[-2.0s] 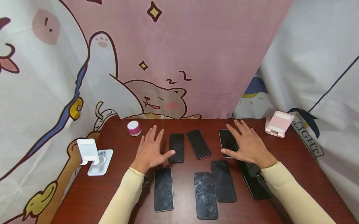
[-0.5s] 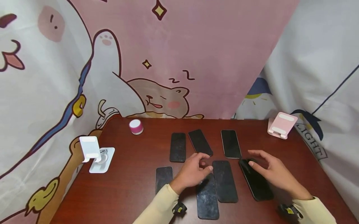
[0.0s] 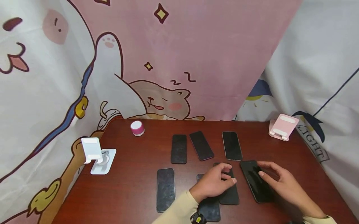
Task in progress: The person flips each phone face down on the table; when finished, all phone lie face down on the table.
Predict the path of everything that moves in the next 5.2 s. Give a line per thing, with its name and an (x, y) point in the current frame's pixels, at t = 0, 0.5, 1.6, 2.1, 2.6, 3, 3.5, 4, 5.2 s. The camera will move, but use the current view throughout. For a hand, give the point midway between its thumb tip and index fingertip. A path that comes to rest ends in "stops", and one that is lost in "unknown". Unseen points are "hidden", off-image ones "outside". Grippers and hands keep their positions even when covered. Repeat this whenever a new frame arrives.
left hand: (239, 174) (253, 181) (255, 180) (261, 182) (264, 189) (254, 177) (254, 176) (252, 178) (254, 179)
right hand: (262, 168) (265, 173) (261, 176) (260, 177) (268, 178) (271, 173) (266, 170) (267, 174) (265, 178)

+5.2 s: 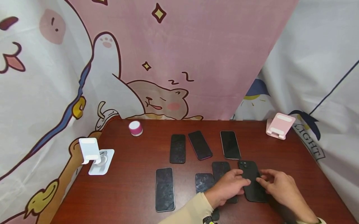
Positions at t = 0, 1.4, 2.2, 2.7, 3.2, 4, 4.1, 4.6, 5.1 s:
black dual-camera smartphone: (224, 180) (224, 180) (226, 179) (228, 178) (229, 178) (237, 180) (237, 179) (234, 175) (232, 174)
left hand: (252, 177) (220, 164) (218, 164) (224, 165) (230, 165) (233, 172) (231, 171) (233, 172) (229, 170)
right hand: (263, 176) (234, 173) (235, 173) (233, 172) (231, 171) (238, 171) (239, 170) (238, 165) (239, 166)

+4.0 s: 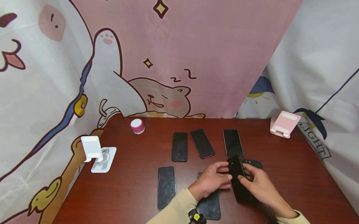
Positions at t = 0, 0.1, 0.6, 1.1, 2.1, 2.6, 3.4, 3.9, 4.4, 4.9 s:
black dual-camera smartphone: (240, 179) (241, 179) (237, 175) (235, 174) (232, 178) stops
black dual-camera smartphone: (209, 197) (209, 197) (209, 197) (209, 197) (209, 197) (209, 197) (209, 197) (207, 194) (206, 194) (203, 188)
left hand: (236, 171) (234, 171) (236, 172) (232, 169) (229, 169) (228, 168) (207, 176) (200, 182) (198, 179) (200, 174)
right hand: (241, 170) (242, 169) (241, 165) (242, 165) (242, 173) (240, 174) (224, 174) (218, 180) (217, 180) (211, 180)

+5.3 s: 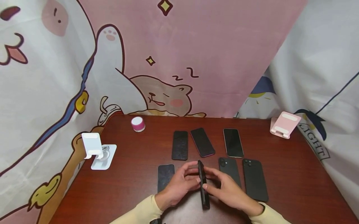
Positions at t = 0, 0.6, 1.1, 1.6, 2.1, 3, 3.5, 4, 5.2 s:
black dual-camera smartphone: (204, 185) (210, 185) (214, 186) (209, 180) (206, 174) (205, 175) stops
left hand: (204, 172) (210, 178) (208, 179) (210, 176) (206, 171) (202, 171) (201, 172) (201, 173) (169, 172)
right hand: (206, 176) (213, 175) (220, 177) (216, 172) (216, 168) (216, 171) (215, 173) (215, 173) (185, 171)

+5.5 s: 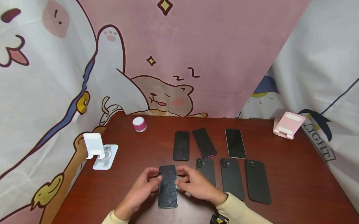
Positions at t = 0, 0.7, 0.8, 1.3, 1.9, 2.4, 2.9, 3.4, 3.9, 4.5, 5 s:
light blue smartphone: (168, 187) (167, 187) (167, 186) (170, 184) (177, 184) (183, 184) (182, 181) (181, 174) (181, 174) (181, 177) (181, 181)
left hand: (164, 174) (162, 172) (161, 172) (168, 171) (179, 172) (185, 180) (179, 174) (180, 173) (180, 173) (178, 173) (178, 176)
right hand: (179, 176) (178, 177) (178, 177) (179, 179) (180, 176) (187, 177) (188, 174) (188, 167) (191, 168) (192, 171) (192, 175)

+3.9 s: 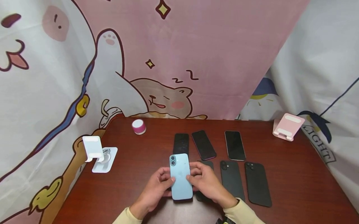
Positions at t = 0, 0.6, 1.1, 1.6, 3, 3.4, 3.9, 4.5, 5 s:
black smartphone: (181, 147) (181, 147) (181, 147) (181, 147) (181, 147) (180, 147) (180, 146) (184, 144) (188, 144)
left hand: (179, 175) (178, 176) (177, 178) (177, 176) (177, 149) (178, 146) (176, 143) (185, 143) (193, 144)
right hand: (190, 171) (192, 174) (191, 177) (191, 177) (190, 150) (190, 147) (190, 146) (189, 144) (192, 144)

